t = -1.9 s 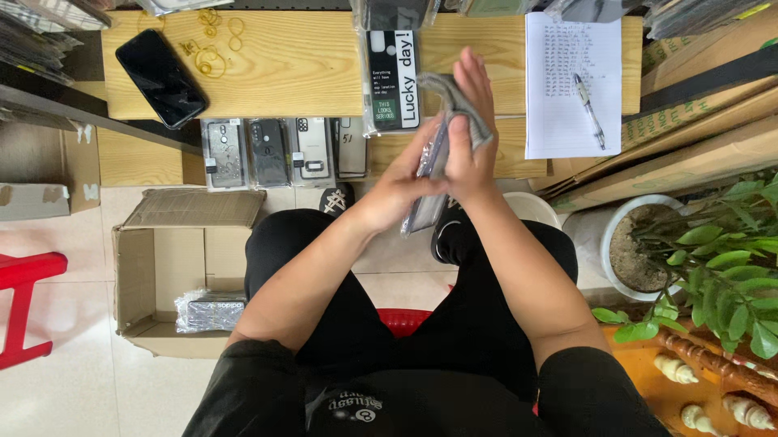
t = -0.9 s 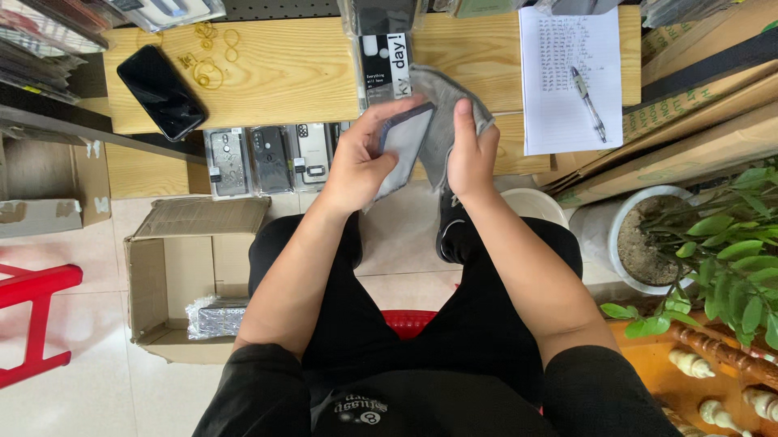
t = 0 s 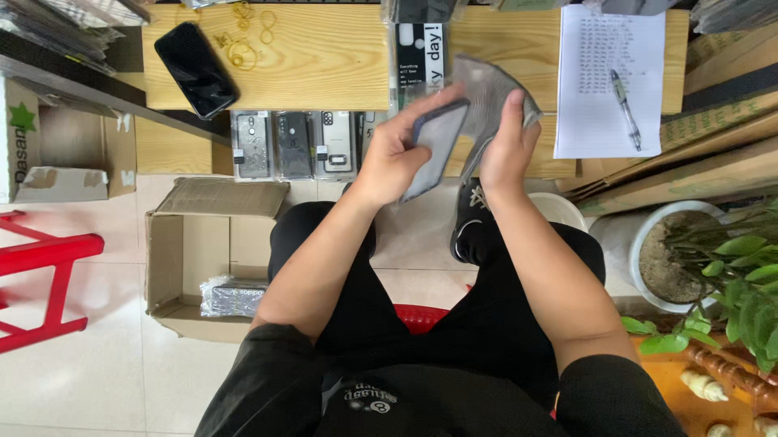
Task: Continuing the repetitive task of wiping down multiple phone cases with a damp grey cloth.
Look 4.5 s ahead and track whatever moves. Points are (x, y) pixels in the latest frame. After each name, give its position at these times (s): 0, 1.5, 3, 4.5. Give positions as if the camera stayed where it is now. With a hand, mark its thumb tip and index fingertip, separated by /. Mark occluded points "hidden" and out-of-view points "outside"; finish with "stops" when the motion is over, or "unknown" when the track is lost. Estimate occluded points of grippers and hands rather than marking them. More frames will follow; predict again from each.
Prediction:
grey cloth: (489, 107) (425, 105) (468, 103) (401, 147)
bagged navy-edged phone case labelled A51: (432, 148) (398, 169) (403, 176) (362, 132)
left hand: (425, 160)/(455, 97) (405, 154)/(398, 69) (405, 149)/(413, 82) (340, 84)/(341, 62)
right hand: (520, 100)/(505, 95) (434, 143)/(419, 96) (481, 111)/(473, 70) (399, 172)/(394, 129)

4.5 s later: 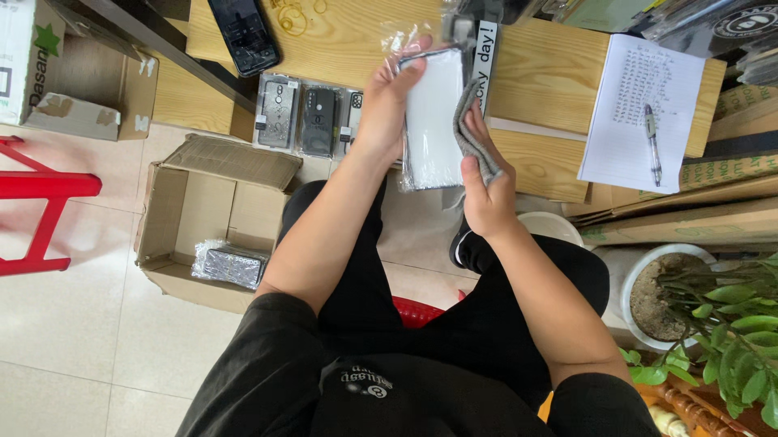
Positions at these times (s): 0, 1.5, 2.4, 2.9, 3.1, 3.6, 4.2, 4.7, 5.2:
grey cloth: (474, 140) (464, 131) (505, 138) (501, 127) (535, 115) (547, 105) (518, 123) (502, 132) (553, 113)
bagged navy-edged phone case labelled A51: (433, 119) (474, 97) (450, 102) (482, 130) (493, 149) (443, 88) (432, 76) (420, 75) (425, 78)
left hand: (426, 67)/(431, 47) (449, 92)/(482, 103) (445, 75)/(432, 51) (481, 124)/(466, 78) (498, 143)/(488, 95) (439, 96)/(432, 61) (474, 100)/(467, 81) (457, 98)/(448, 82) (433, 85)/(435, 73)
right hand: (467, 163)/(470, 122) (443, 173)/(450, 117) (527, 159)/(515, 117) (510, 150)/(506, 93) (557, 131)/(538, 81) (603, 114)/(558, 81) (521, 139)/(533, 92) (507, 142)/(506, 95) (621, 107)/(595, 97)

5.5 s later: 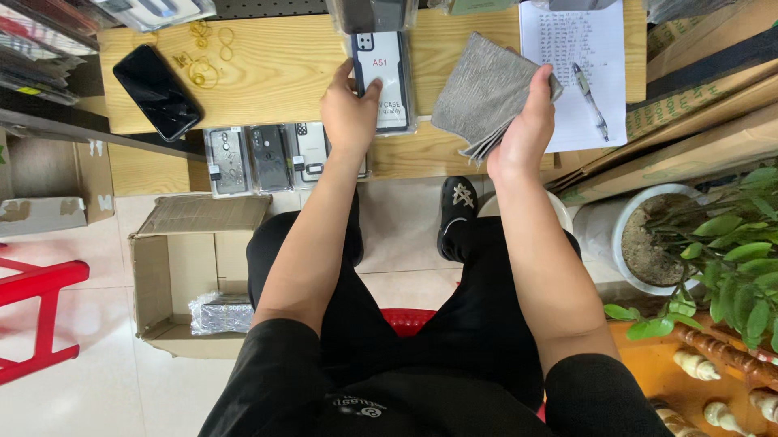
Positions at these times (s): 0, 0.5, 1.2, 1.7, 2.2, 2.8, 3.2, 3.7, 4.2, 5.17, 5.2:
grey cloth: (489, 95) (541, 110) (498, 315) (494, 269) (502, 265) (380, 361) (361, 390) (409, 377) (385, 371) (431, 378) (439, 375)
bagged navy-edged phone case labelled A51: (382, 78) (365, 193) stops
bagged clear phone case marked 51: (326, 159) (326, 159) (326, 159) (348, 214) (440, 292) (369, 383) outside (384, 427) outside (337, 399) (338, 397)
left hand: (378, 84)/(352, 65) (392, 161)/(394, 168) (306, 173)/(311, 197) (374, 219)/(350, 213) (445, 313)/(439, 271) (368, 381)/(366, 300) (335, 362)/(314, 295) (418, 378)/(411, 310) (335, 373)/(341, 321) (392, 321)/(378, 297) (396, 322)/(382, 300)
right hand: (549, 76)/(517, 61) (617, 110)/(591, 78) (577, 322)/(527, 276) (554, 271)/(529, 241) (539, 263)/(530, 253) (349, 420)/(327, 364) outside/(335, 397) outside/(377, 365) outside/(344, 384) (444, 381)/(421, 348) (450, 379)/(427, 343)

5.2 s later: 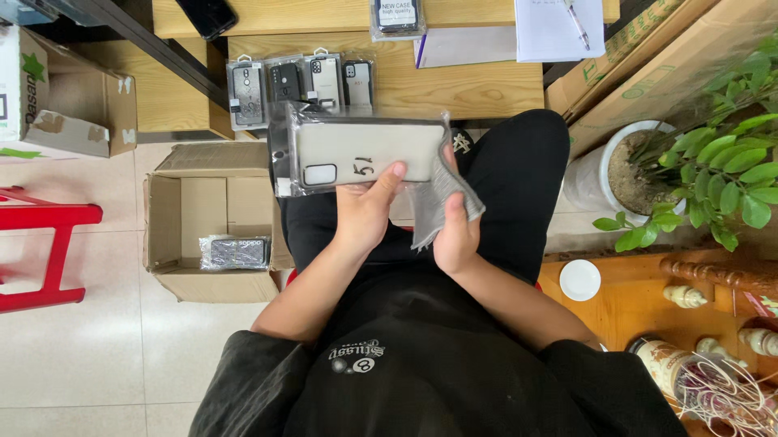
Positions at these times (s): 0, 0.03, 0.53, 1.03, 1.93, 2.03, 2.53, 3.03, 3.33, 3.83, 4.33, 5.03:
grey cloth: (442, 194) (450, 188) (412, 206) (444, 189) (418, 186) (426, 177) (469, 145) (417, 178) (465, 141) (394, 199) (431, 139) (400, 223)
bagged clear phone case marked 51: (368, 153) (368, 156) (338, 140) (364, 159) (378, 149) (388, 163) (398, 173) (390, 163) (416, 193) (386, 140) (413, 209) (371, 148)
left hand: (406, 167)/(393, 148) (408, 172)/(396, 154) (376, 152)/(366, 136) (400, 174)/(395, 157) (378, 177)/(376, 144) (389, 188)/(389, 156) (395, 199)/(399, 176) (393, 191)/(392, 154) (411, 218)/(416, 173) (347, 150)/(384, 121) (416, 195)/(430, 161) (349, 141)/(366, 98)
right hand: (454, 193)/(433, 168) (460, 187)/(439, 160) (419, 221)/(414, 182) (447, 187)/(440, 147) (416, 232)/(407, 170) (436, 219)/(424, 157) (491, 156)/(473, 113) (411, 222)/(412, 159) (466, 141)/(465, 108) (368, 257)/(357, 203) (410, 175)/(411, 115) (413, 261)/(385, 204)

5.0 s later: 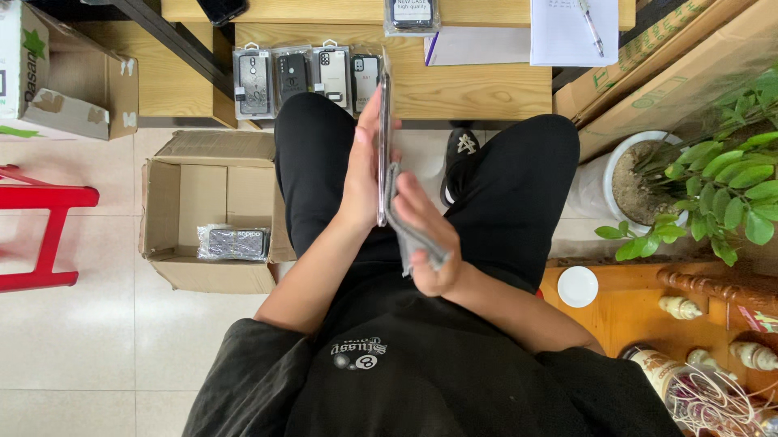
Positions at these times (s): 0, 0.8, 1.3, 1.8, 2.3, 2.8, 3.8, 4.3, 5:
grey cloth: (411, 225) (450, 184) (438, 186) (439, 167) (446, 171) (460, 158) (469, 173) (416, 161) (428, 209)
bagged clear phone case marked 51: (384, 146) (425, 193) (418, 225) (409, 215) (408, 219) (408, 204) (401, 196) (392, 181) (351, 126)
left hand: (364, 138)/(382, 94) (428, 199)/(420, 148) (427, 197)/(441, 148) (410, 204)/(430, 188) (421, 213)/(438, 163) (409, 197)/(414, 132) (402, 174)/(411, 139) (374, 141)/(405, 109) (280, 103)/(308, 72)
right hand: (423, 263)/(397, 204) (458, 220)/(443, 149) (460, 236)/(420, 176) (430, 228)/(408, 165) (436, 195)/(430, 150) (464, 188)/(458, 145) (495, 188)/(483, 168) (375, 213)/(369, 165) (452, 196)/(438, 188)

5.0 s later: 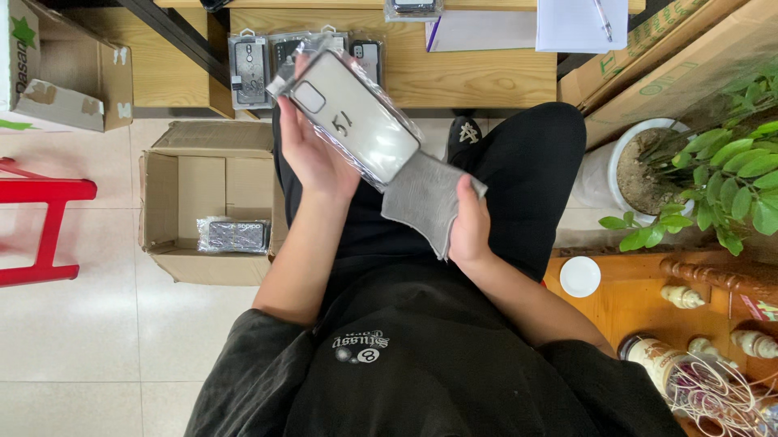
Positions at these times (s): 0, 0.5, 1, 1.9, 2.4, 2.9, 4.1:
grey cloth: (432, 200) (459, 203) (486, 199) (446, 157) (487, 156) (447, 189) (427, 155)
bagged clear phone case marked 51: (353, 115) (374, 142) (401, 151) (413, 212) (402, 171) (412, 179) (411, 176)
left hand: (279, 92)/(307, 58) (404, 168)/(403, 151) (420, 178)/(418, 147) (390, 180)/(441, 166) (372, 158)/(404, 158) (384, 172)/(408, 136) (390, 177)/(415, 127)
right hand: (456, 187)/(442, 179) (460, 210)/(462, 166) (467, 187)/(475, 157) (407, 223)/(387, 176) (510, 170)/(493, 126) (436, 239)/(431, 181) (411, 218)/(412, 147)

